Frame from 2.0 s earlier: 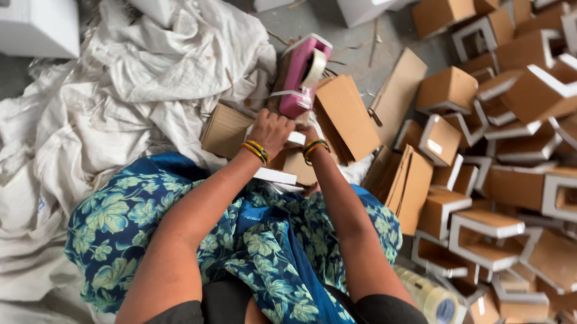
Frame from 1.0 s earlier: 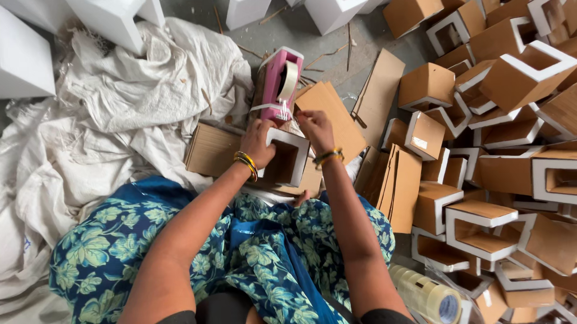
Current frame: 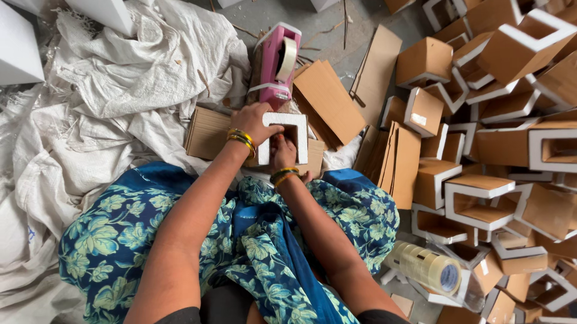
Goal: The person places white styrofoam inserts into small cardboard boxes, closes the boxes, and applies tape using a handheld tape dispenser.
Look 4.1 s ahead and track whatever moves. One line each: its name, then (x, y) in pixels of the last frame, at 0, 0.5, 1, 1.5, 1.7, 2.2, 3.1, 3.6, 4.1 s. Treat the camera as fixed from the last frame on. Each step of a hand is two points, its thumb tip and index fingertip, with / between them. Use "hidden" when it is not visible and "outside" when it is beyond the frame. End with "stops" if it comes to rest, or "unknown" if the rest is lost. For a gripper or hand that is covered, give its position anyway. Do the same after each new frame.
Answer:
cardboard-covered U-shaped styrofoam piece: (283, 138) (280, 135) (277, 143) (277, 148) (281, 154) (288, 161) (265, 152) (269, 150) (275, 143)
left hand: (281, 128)/(271, 112) (277, 126)/(271, 112) (273, 132)/(272, 117) (273, 134)/(266, 121) (276, 144)/(269, 128) (289, 180)/(277, 147) (237, 126)/(241, 119) (233, 113)/(239, 121) (250, 114)/(255, 98)
right hand: (281, 135)/(276, 138) (260, 132)/(263, 124) (296, 111)/(298, 106) (279, 123)/(274, 122) (283, 128)/(284, 113) (296, 126)/(289, 128) (298, 123)/(279, 136) (302, 147)/(290, 150) (308, 131)/(307, 114)

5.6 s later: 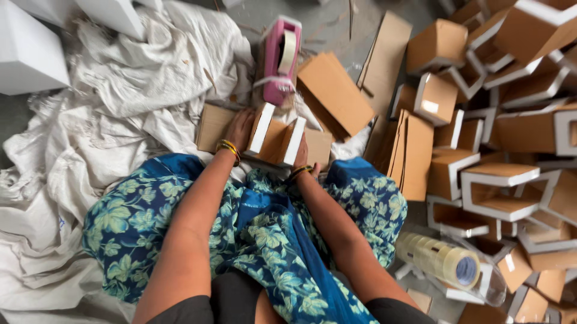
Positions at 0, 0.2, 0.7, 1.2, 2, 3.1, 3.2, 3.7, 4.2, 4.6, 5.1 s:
cardboard-covered U-shaped styrofoam piece: (275, 138) (278, 137) (285, 136) (293, 138) (281, 137) hidden hidden hidden hidden hidden hidden
white U-shaped styrofoam insert: hidden hidden hidden hidden hidden outside outside (282, 114) (294, 136) stops
left hand: (251, 118)/(251, 109) (239, 110)/(229, 100) (269, 139)/(260, 112) (272, 142)/(266, 115) (253, 107)/(260, 96) outside outside (286, 182)/(302, 170) (229, 148)/(211, 122) (222, 131)/(200, 116) (212, 126)/(193, 115)
right hand: (301, 133)/(295, 126) (309, 136)/(316, 120) (292, 154)/(295, 132) (295, 184)/(298, 167) (279, 120)/(279, 103) (397, 129)/(405, 118) (418, 130)/(424, 121) (310, 141)/(314, 115) (311, 144)/(334, 116) stops

